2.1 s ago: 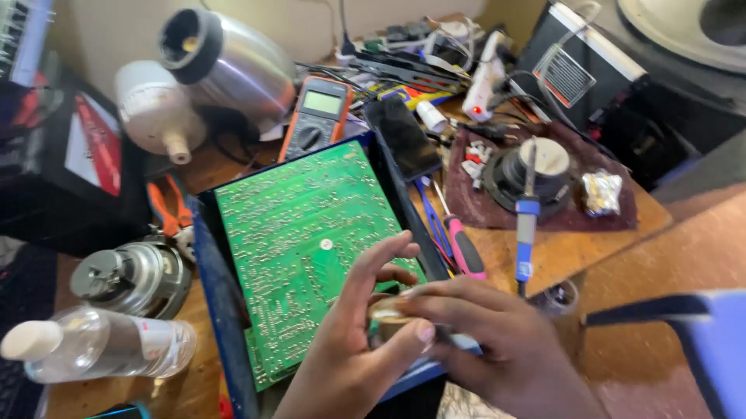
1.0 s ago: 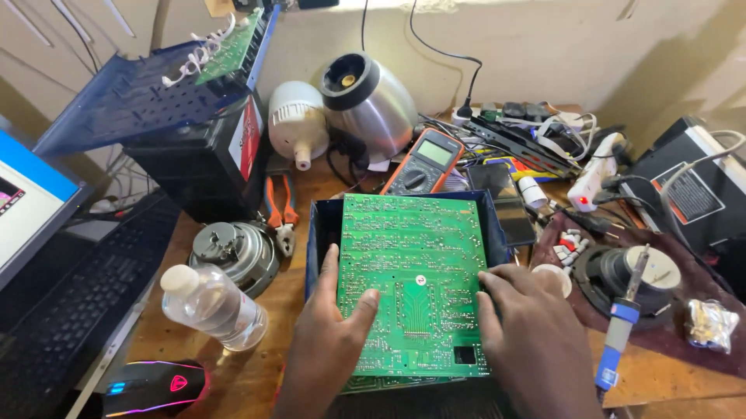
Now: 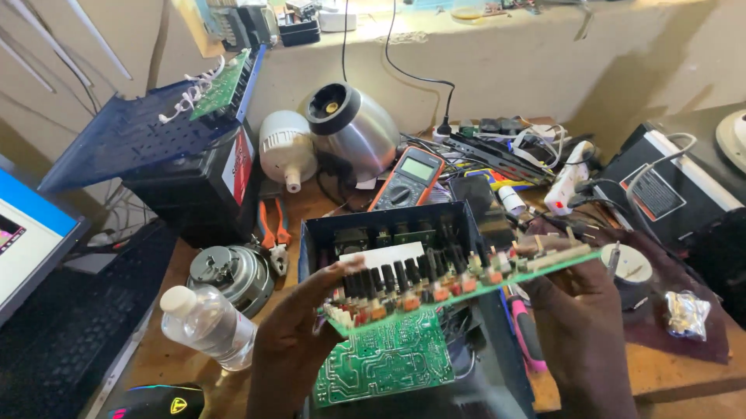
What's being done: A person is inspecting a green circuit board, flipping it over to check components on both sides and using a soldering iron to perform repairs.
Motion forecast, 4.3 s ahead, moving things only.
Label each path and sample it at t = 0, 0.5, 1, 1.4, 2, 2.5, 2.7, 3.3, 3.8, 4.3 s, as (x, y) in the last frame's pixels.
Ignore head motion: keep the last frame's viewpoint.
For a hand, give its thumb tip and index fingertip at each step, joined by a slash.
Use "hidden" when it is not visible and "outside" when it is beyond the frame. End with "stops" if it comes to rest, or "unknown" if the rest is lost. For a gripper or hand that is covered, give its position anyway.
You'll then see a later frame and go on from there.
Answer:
green circuit board: (449, 291) (418, 292) (383, 276) stops
left hand: (353, 325)/(341, 271) (309, 277)/(307, 229) (351, 297)/(345, 256) (355, 301)/(343, 253) (357, 307)/(349, 267) (356, 307)/(350, 268) (355, 306)/(343, 263) (359, 307)/(350, 261) (358, 308)/(350, 258) (353, 318)/(345, 270)
right hand: (528, 278)/(535, 247) (504, 292)/(517, 296) (495, 276)/(477, 271) (431, 302)/(424, 267) (426, 304)/(419, 275) (428, 309)/(416, 276) (433, 304)/(431, 280) (437, 305)/(430, 288) (444, 298)/(441, 280) (437, 297)/(439, 289)

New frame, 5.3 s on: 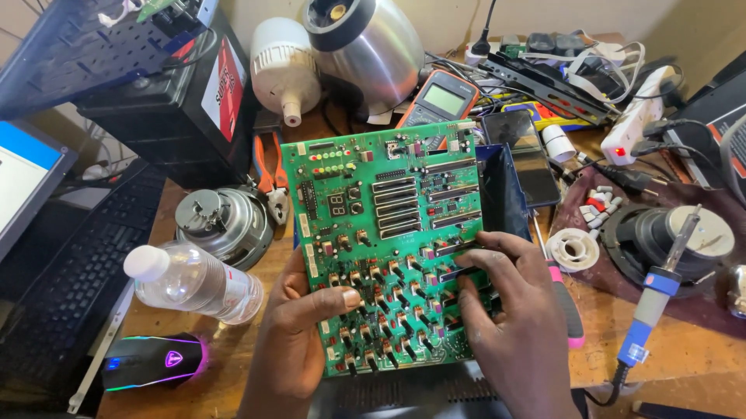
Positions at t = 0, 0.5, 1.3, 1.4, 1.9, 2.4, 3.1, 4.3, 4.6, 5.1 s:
left hand: (354, 300)/(348, 234) (355, 299)/(348, 236) (351, 302)/(343, 235) (351, 303)/(342, 232) (351, 303)/(346, 246) (352, 302)/(347, 236) (353, 299)/(348, 238) (332, 276)/(339, 217) (335, 277)/(336, 221) (334, 283)/(339, 229)
right hand: (464, 283)/(456, 266) (463, 283)/(462, 265) (473, 267)/(477, 243) (473, 268)/(473, 247) (472, 272)/(464, 263) (466, 280)/(457, 269) (472, 290)/(460, 257) (493, 296)/(514, 228) (454, 299)/(493, 219) (469, 296)/(492, 225)

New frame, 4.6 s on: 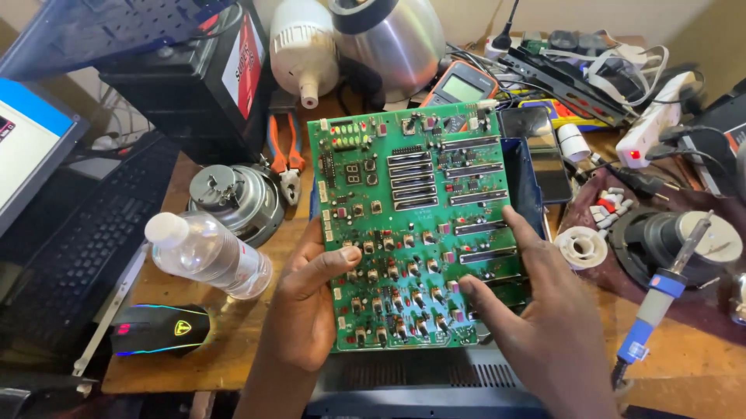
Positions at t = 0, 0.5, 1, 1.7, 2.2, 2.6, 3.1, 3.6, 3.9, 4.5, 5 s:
green circuit board: (417, 228) (418, 226) (420, 224) (447, 234) (448, 229) (458, 225) (455, 241) (452, 247) stops
left hand: (352, 252)/(353, 199) (350, 258)/(355, 207) (339, 252)/(354, 198) (365, 240)/(358, 203) (354, 253)/(354, 192) (355, 257)/(351, 198) (375, 255)/(365, 205) (378, 254)/(381, 244) (371, 248)/(385, 246) (389, 262)/(381, 260) (384, 262)/(388, 262)
right hand: (465, 281)/(507, 207) (480, 279)/(507, 212) (496, 275)/(509, 220) (532, 274)/(553, 224) (528, 277)/(544, 231) (531, 277)/(569, 232) (550, 281)/(570, 223) (552, 274)/(556, 235) (551, 275)/(555, 236) (530, 287)/(546, 244) (531, 285)/(547, 246)

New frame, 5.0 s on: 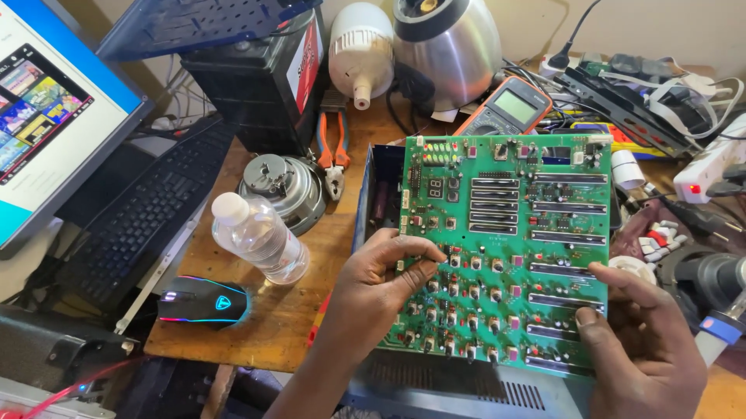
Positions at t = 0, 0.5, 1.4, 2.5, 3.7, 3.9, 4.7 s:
green circuit board: (499, 254) (498, 251) (502, 246) (501, 247) (520, 261) stops
left hand: (435, 264)/(439, 265) (439, 269)/(434, 261) (437, 264)/(439, 260) (441, 263)/(438, 259) (448, 197)/(449, 190) (479, 187)/(468, 179) (484, 200)/(470, 168)
right hand: (582, 307)/(603, 269) (578, 307)/(599, 271) (580, 307)/(602, 273) (579, 309)/(601, 274) (598, 310)/(645, 251) stops

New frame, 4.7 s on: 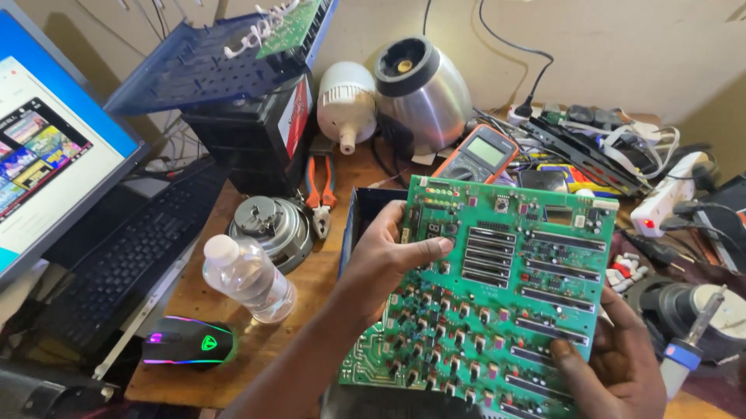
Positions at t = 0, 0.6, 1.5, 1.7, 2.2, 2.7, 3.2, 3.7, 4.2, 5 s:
green circuit board: (490, 297) (484, 299) (484, 297) (475, 293) (457, 297) (462, 294) (467, 292) (446, 282) (436, 281) (419, 260)
left hand: (449, 243)/(439, 214) (436, 242)/(439, 208) (435, 247)/(433, 215) (417, 246)/(419, 212) (403, 290)/(409, 241) (419, 354)/(426, 311) (435, 363)/(449, 320) (415, 335)/(414, 298) (390, 318)/(402, 278) (369, 305)/(370, 273)
right hand: (556, 345)/(595, 287) (552, 337)/(589, 287) (553, 339)/(596, 294) (572, 336)/(582, 278) (566, 257)/(550, 240) (564, 281)/(572, 247) (537, 314)/(578, 246) (588, 311)/(607, 259) (545, 314)/(541, 287) (534, 335)/(545, 282)

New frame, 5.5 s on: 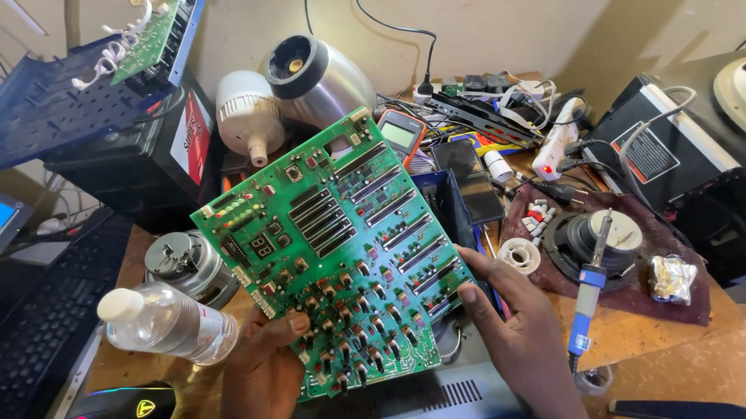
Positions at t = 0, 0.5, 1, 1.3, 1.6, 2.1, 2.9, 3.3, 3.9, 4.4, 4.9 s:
green circuit board: (338, 250) (351, 262) (459, 203) (352, 240) (344, 241) (366, 275) (384, 286) (382, 291) stops
left hand: (299, 317)/(289, 297) (295, 331)/(306, 286) (310, 320)/(334, 268) (380, 408)/(379, 257) (329, 326)/(330, 270) (296, 309)/(323, 275) (331, 309)/(343, 290) (329, 305)/(336, 287) (329, 310)/(343, 286) (331, 312)/(336, 292) (332, 312)/(342, 296)
right hand: (464, 287)/(456, 251) (453, 308)/(428, 252) (504, 301)/(530, 248) (397, 349)/(403, 282) (402, 363)/(391, 300) (457, 261)/(456, 226) (465, 272)/(461, 254) (463, 270)/(458, 251) (466, 272)/(460, 256) stops

